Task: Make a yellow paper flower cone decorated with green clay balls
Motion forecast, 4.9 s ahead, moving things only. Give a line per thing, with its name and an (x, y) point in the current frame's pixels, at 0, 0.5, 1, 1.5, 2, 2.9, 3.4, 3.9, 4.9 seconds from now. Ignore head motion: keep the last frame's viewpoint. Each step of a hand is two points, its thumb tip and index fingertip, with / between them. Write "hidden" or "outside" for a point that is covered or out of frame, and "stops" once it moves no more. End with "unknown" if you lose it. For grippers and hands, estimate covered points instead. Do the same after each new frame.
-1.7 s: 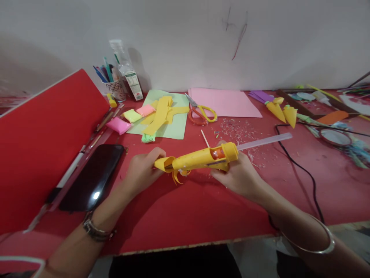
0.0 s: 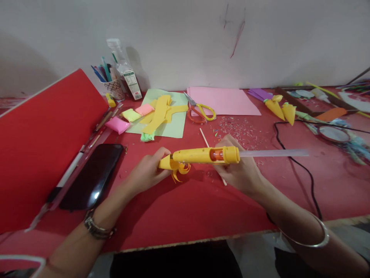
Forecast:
yellow hot glue gun: (211, 156) (214, 150) (234, 125) (271, 131) (269, 133) stops
yellow paper cone: (166, 163) (165, 159) (159, 149) stops
curled yellow paper flower: (181, 171) (181, 171) (181, 171) (181, 171) (181, 171) (176, 166) stops
left hand: (172, 167)/(170, 162) (167, 161)/(165, 157) (158, 154)/(154, 147) stops
right hand: (215, 157)/(216, 161) (218, 153)/(221, 157) (230, 137)/(231, 132) (264, 139)/(263, 138) unknown

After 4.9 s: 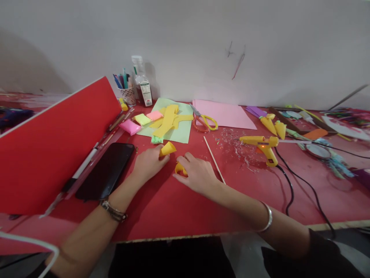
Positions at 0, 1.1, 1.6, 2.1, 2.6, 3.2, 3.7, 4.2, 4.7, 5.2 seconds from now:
yellow paper cone: (168, 149) (167, 149) (172, 153) (180, 159) (181, 161) (181, 161) (181, 161) (180, 163) (179, 165) (181, 167)
curled yellow paper flower: (181, 168) (185, 166) (202, 149) (196, 155) (196, 157) (196, 156) (196, 157) (197, 159) (196, 160) (197, 163)
left hand: (166, 154)/(162, 151) (167, 155)/(163, 151) (173, 158)/(171, 160) (180, 166)/(179, 167) (180, 169)/(182, 169) (182, 168)/(182, 168) (182, 169)/(184, 169) (182, 169)/(183, 171) (180, 172)/(178, 175) (180, 173)/(180, 176)
right hand: (174, 174)/(178, 165) (185, 170)/(182, 167) (196, 154)/(196, 147) (193, 158)/(193, 151) (192, 160)/(192, 152) (192, 159)/(193, 152) (193, 159)/(193, 152) (192, 160)/(190, 153) (193, 161)/(191, 157) (191, 166)/(191, 161)

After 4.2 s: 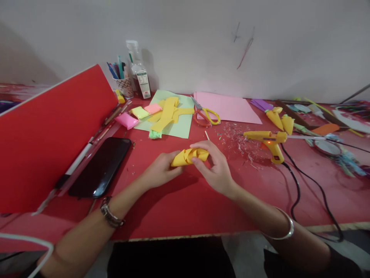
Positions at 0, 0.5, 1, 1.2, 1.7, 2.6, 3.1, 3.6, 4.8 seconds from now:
curled yellow paper flower: (197, 155) (196, 157) (198, 160) (198, 161) (198, 158) (198, 163) stops
left hand: (182, 166)/(183, 168) (179, 170)/(177, 173) (180, 170)/(179, 173) (181, 170)/(181, 173) (180, 171)/(180, 173) (183, 171)/(184, 172) (183, 173)/(182, 176) (183, 173)/(180, 177) (185, 175)/(184, 178)
right hand: (192, 157)/(190, 149) (193, 158)/(190, 154) (191, 163)/(191, 158) (189, 164)/(191, 158) (193, 160)/(192, 154) (189, 166)/(188, 163) (189, 166)/(190, 166) (190, 165)/(191, 164) (194, 162)/(192, 162)

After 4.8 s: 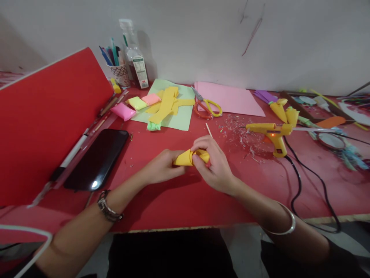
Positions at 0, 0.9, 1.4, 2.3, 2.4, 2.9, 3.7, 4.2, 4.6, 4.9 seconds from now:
yellow paper cone: (183, 158) (183, 151) (183, 162) (182, 163) (182, 163) (182, 163) (183, 158) (197, 149) stops
curled yellow paper flower: (200, 155) (197, 150) (195, 159) (194, 158) (194, 158) (193, 157) (189, 150) (189, 143) stops
left hand: (184, 168)/(184, 171) (186, 161)/(186, 155) (188, 169)/(192, 159) (194, 176)/(188, 176) (195, 176)/(189, 175) (194, 176)/(187, 176) (192, 166)/(192, 153) (184, 151)/(180, 134) (183, 148)/(186, 140) (180, 146)/(185, 143)
right hand: (195, 155)/(192, 154) (189, 160)/(190, 144) (199, 155)/(186, 153) (192, 157)/(182, 156) (192, 157)/(181, 156) (190, 158)/(180, 158) (182, 163)/(181, 152) (189, 154)/(191, 144) stops

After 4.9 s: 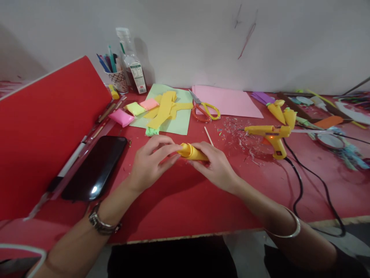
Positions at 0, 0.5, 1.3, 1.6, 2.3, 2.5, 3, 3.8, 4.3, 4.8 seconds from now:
yellow paper cone: (197, 154) (195, 154) (193, 155) (191, 153) (188, 155) (188, 155) (192, 154) (194, 155) stops
right hand: (189, 161)/(187, 150) (191, 159)/(187, 149) (189, 160)/(184, 151) (188, 159)/(184, 155) (187, 160)/(181, 155) (187, 161)/(182, 155) (194, 153)/(184, 145) (189, 159)/(190, 135) (189, 161)/(188, 136) (191, 159)/(187, 138)

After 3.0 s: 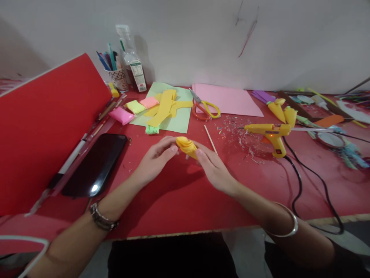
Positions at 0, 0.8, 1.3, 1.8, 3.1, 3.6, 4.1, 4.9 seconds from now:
yellow paper cone: (191, 151) (194, 153) (195, 153) (194, 153) (182, 157) (184, 154) (184, 154) (184, 157)
curled yellow paper flower: (184, 144) (182, 146) (182, 147) (183, 148) (182, 151) (185, 150) (185, 150) (188, 155)
left hand: (179, 147)/(187, 143) (183, 153)/(187, 144) (178, 154)/(185, 143) (179, 154)/(186, 144) (180, 155)/(184, 144) (181, 155)/(184, 147) (181, 156)/(185, 155) (182, 155)/(186, 155)
right hand: (194, 150)/(184, 143) (189, 157)/(190, 133) (189, 158)/(188, 134) (191, 157)/(187, 136) (190, 159)/(187, 159) (194, 156)/(191, 158) (193, 157)/(189, 159) (195, 158)/(193, 162)

